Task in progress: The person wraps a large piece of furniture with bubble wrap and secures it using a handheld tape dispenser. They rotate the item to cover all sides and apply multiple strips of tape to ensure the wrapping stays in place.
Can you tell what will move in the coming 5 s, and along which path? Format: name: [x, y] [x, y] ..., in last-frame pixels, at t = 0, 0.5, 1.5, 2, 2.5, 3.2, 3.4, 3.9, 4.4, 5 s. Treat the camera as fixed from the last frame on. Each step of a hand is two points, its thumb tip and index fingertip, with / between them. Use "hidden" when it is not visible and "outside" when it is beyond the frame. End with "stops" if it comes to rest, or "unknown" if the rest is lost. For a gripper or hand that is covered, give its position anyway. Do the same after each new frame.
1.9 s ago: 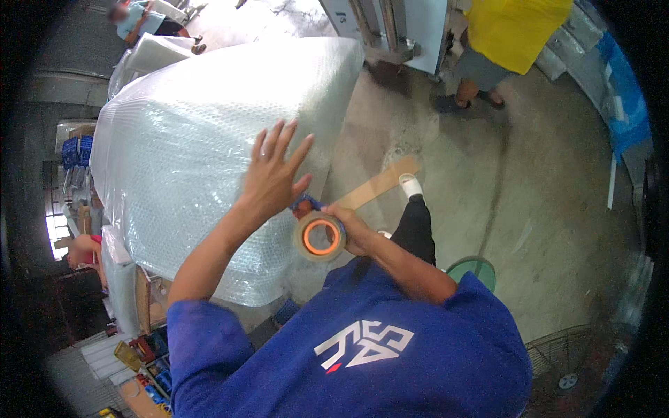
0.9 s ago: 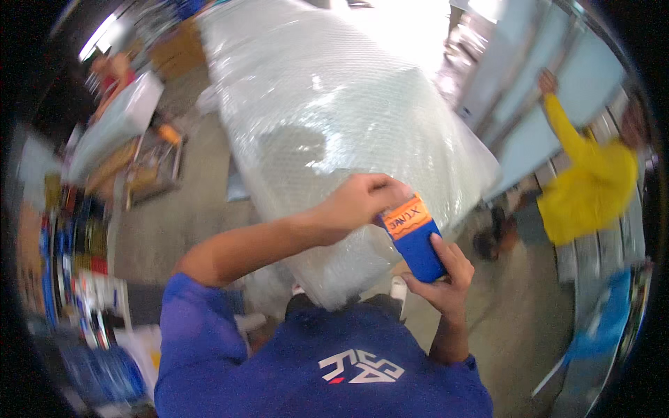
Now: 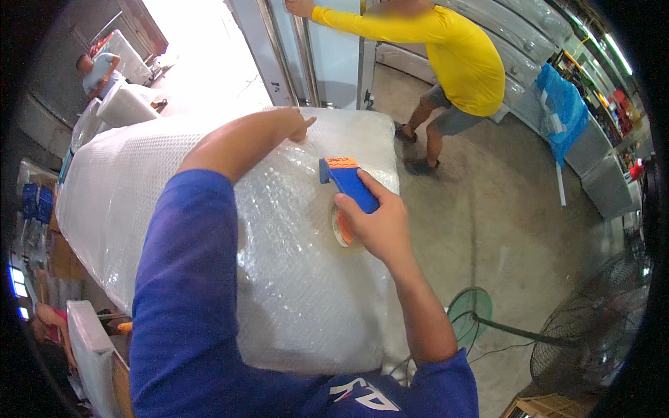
blue and orange tape dispenser: [348, 196] [358, 246] [329, 374] [349, 331] [330, 412] [294, 346] [304, 344] [276, 380] [242, 390] [152, 336]
left hand: [306, 132]/[316, 113] [311, 203]/[338, 174] [321, 265]/[341, 254] [302, 293]/[312, 260] [299, 351]/[312, 350] [294, 341]/[320, 345] [294, 328]/[316, 333] [287, 346]/[306, 337] [111, 263]/[99, 240] [99, 274]/[94, 253]
right hand: [340, 199]/[362, 174] [357, 241]/[363, 227] [328, 369]/[352, 345] [338, 332]/[345, 325] [329, 416]/[347, 395] [284, 353]/[303, 343] [296, 352]/[305, 344] [283, 373]/[287, 370] [253, 387]/[262, 381] [163, 350]/[168, 330]

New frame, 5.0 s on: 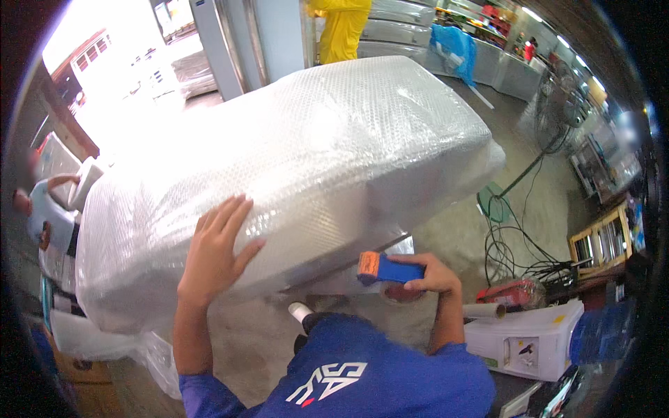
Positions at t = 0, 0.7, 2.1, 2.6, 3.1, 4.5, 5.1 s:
blue and orange tape dispenser: [389, 272] [319, 298] [83, 213] [77, 215] [77, 215] [51, 276] [97, 312]
bubble wrap sheet covering furniture: [293, 183] [293, 183] [293, 183] [115, 252] [127, 250] [126, 283] [126, 283]
left hand: [257, 243]/[241, 205] [133, 280]/[122, 245] [102, 282]/[109, 282] [110, 235]/[118, 236] [120, 236]/[126, 241] [107, 259]/[115, 259] [89, 314]/[95, 314]
right hand: [402, 290]/[389, 258] [343, 299]/[343, 279] [107, 236]/[98, 213] [110, 325]/[114, 331] [125, 328]/[129, 334] [76, 301]/[82, 319] [85, 303]/[94, 318]

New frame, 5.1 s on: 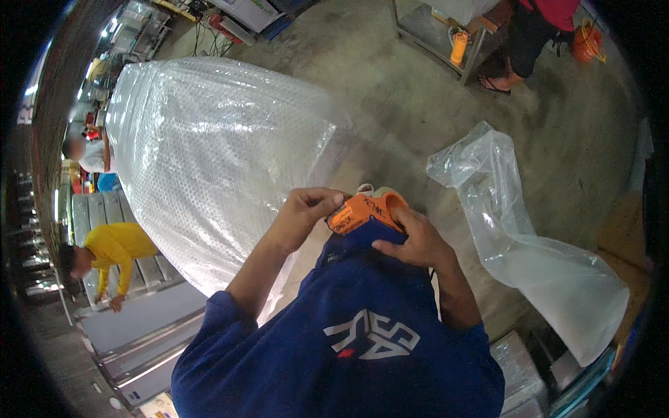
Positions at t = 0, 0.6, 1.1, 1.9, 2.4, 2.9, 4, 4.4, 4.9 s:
blue and orange tape dispenser: [366, 217] [338, 158] [348, 162] [414, 212] [365, 199] [347, 194] [334, 213] [361, 223] [285, 262]
bubble wrap sheet covering furniture: [219, 167] [219, 167] [219, 167] [219, 167] [219, 167] [230, 174] [234, 179] [223, 197] [218, 214]
left hand: [337, 196]/[345, 198] [253, 125]/[219, 97] [318, 174]/[327, 145] [336, 171]/[339, 147] [280, 242]/[282, 217] [281, 252]/[283, 233] [268, 271]/[267, 250] [268, 279]/[270, 266] [273, 285]/[275, 273]
right hand: [372, 246]/[387, 217] [342, 165]/[346, 155] [349, 168]/[354, 160] [412, 208]/[421, 214] [366, 201]/[374, 202] [346, 197]/[355, 201] [330, 213]/[333, 208] [352, 222]/[371, 226] [280, 268]/[293, 257]

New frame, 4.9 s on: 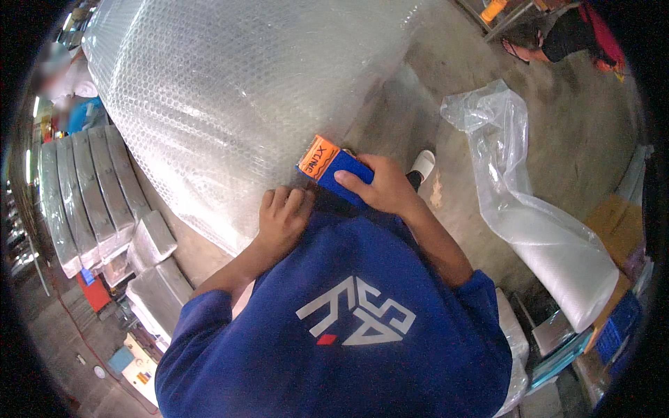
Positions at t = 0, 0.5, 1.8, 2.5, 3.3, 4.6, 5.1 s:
blue and orange tape dispenser: [336, 169] [339, 159] [122, 1] outside [107, 9] [338, 177] [347, 159]
bubble wrap sheet covering furniture: [235, 99] [241, 82] [218, 106] [252, 58] [252, 66] [249, 113] [246, 109]
left hand: [304, 207]/[312, 188] [315, 203]/[317, 181] [304, 220]/[305, 193] [327, 189]/[323, 162] [327, 146]/[329, 132] [380, 145]/[384, 139] [401, 141]/[411, 137]
right hand: [336, 176]/[343, 165] [344, 168]/[348, 161] outside [342, 108]/[296, 127] unknown

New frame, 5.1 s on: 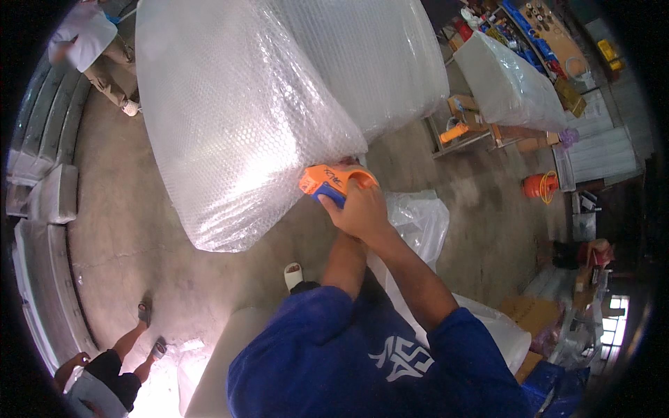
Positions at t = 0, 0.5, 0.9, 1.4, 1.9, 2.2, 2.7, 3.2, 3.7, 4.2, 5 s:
blue and orange tape dispenser: [332, 183] [362, 173] [355, 166] [382, 193] [377, 227] [346, 211] [359, 164] [376, 154] [393, 211] [356, 179] [370, 159]
bubble wrap sheet covering furniture: [282, 99] [273, 82] stops
left hand: [366, 194]/[373, 193] [336, 235]/[331, 226] [302, 182]/[322, 162] [321, 163]/[339, 145] [360, 206]/[353, 186] [316, 197]/[320, 191] [265, 145]/[228, 131] [331, 167]/[349, 148] [379, 180]/[376, 157] [275, 148]/[277, 146] [338, 166]/[351, 146]
right hand: [324, 199]/[349, 186] [356, 184]/[374, 173] [348, 174]/[364, 163] [385, 184]/[386, 193] [379, 242]/[388, 224] [350, 232]/[364, 202] [355, 176]/[374, 161] [374, 158]/[386, 161] [394, 212]/[396, 209] [357, 197]/[370, 171] [377, 160]/[381, 164]

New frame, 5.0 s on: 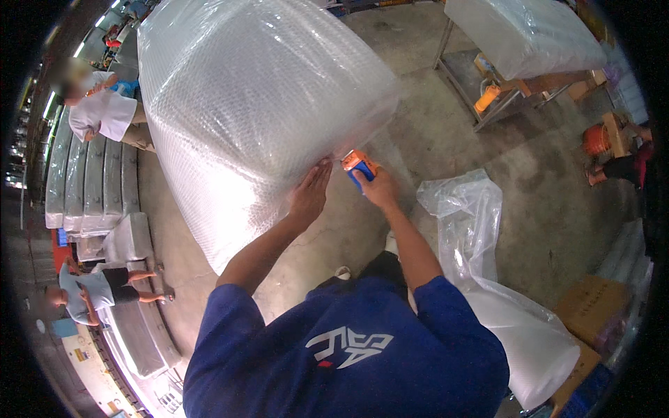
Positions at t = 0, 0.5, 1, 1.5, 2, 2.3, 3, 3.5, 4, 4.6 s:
blue and orange tape dispenser: [360, 169] [340, 171] [325, 216] [359, 226] [236, 186] [245, 130] [303, 79] [285, 92] [321, 274] [275, 259]
left hand: [321, 188]/[327, 166] [318, 244]/[313, 236] [306, 209]/[323, 183] [319, 224]/[323, 217] [204, 203]/[209, 198] [208, 192]/[188, 206] [290, 132]/[249, 113] [301, 130]/[269, 103] [281, 233]/[289, 215] [215, 219]/[219, 216]
right hand: [361, 171]/[375, 171] [351, 160]/[344, 178] [320, 205]/[320, 218] [346, 235]/[365, 223] [231, 196]/[250, 162] [235, 142]/[260, 111] [290, 92]/[318, 62] [277, 109]/[296, 69] [313, 284]/[328, 257] [265, 272]/[288, 255]

